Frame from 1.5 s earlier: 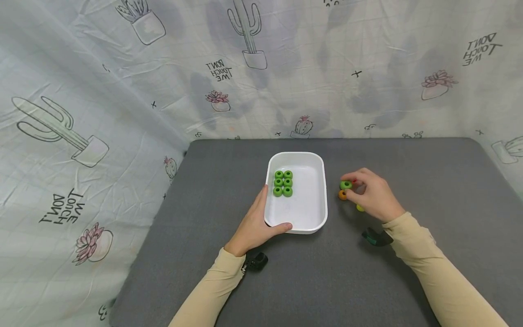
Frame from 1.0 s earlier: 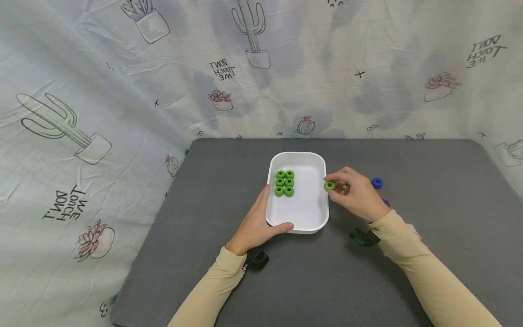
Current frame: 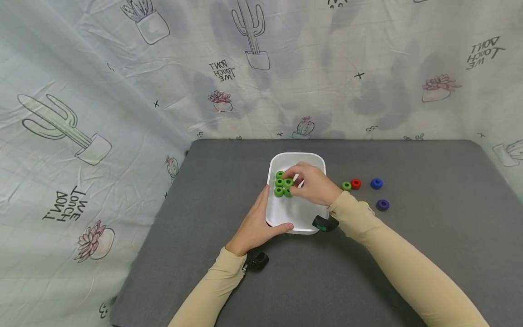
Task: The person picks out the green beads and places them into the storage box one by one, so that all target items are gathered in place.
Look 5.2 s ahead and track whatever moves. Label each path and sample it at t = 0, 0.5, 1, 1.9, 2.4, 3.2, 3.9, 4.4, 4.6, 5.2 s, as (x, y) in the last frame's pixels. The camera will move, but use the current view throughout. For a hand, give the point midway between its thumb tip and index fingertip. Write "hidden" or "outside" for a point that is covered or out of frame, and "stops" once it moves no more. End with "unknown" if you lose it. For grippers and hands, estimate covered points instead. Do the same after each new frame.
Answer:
green ring bead: (288, 183) (278, 189) (278, 198) stops
right hand: (286, 185) (275, 191) (275, 201) (279, 186) (290, 182) (312, 182) (337, 174) (344, 176) (343, 178) (341, 184)

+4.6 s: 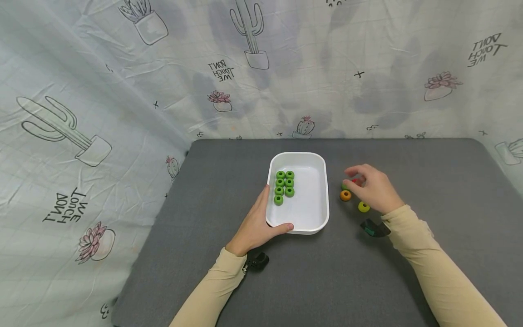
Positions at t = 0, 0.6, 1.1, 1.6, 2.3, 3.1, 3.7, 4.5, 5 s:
green ring bead: (346, 186) (346, 185) (343, 186) (339, 188) (341, 183) (333, 184) (322, 187) (297, 185) (289, 192)
right hand: (343, 179) (342, 184) (337, 186) (336, 188) (336, 184) (331, 185) (318, 189) (293, 187) (287, 193)

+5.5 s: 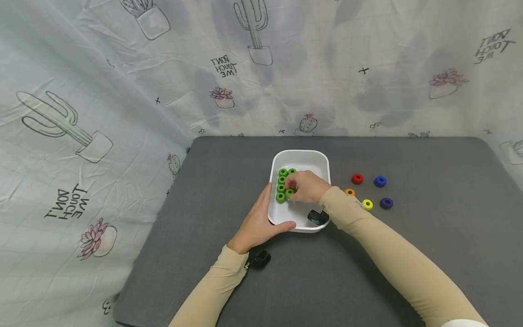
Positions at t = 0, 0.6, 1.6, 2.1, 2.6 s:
right hand: (287, 196) (286, 195) (298, 173) (322, 167) (347, 156)

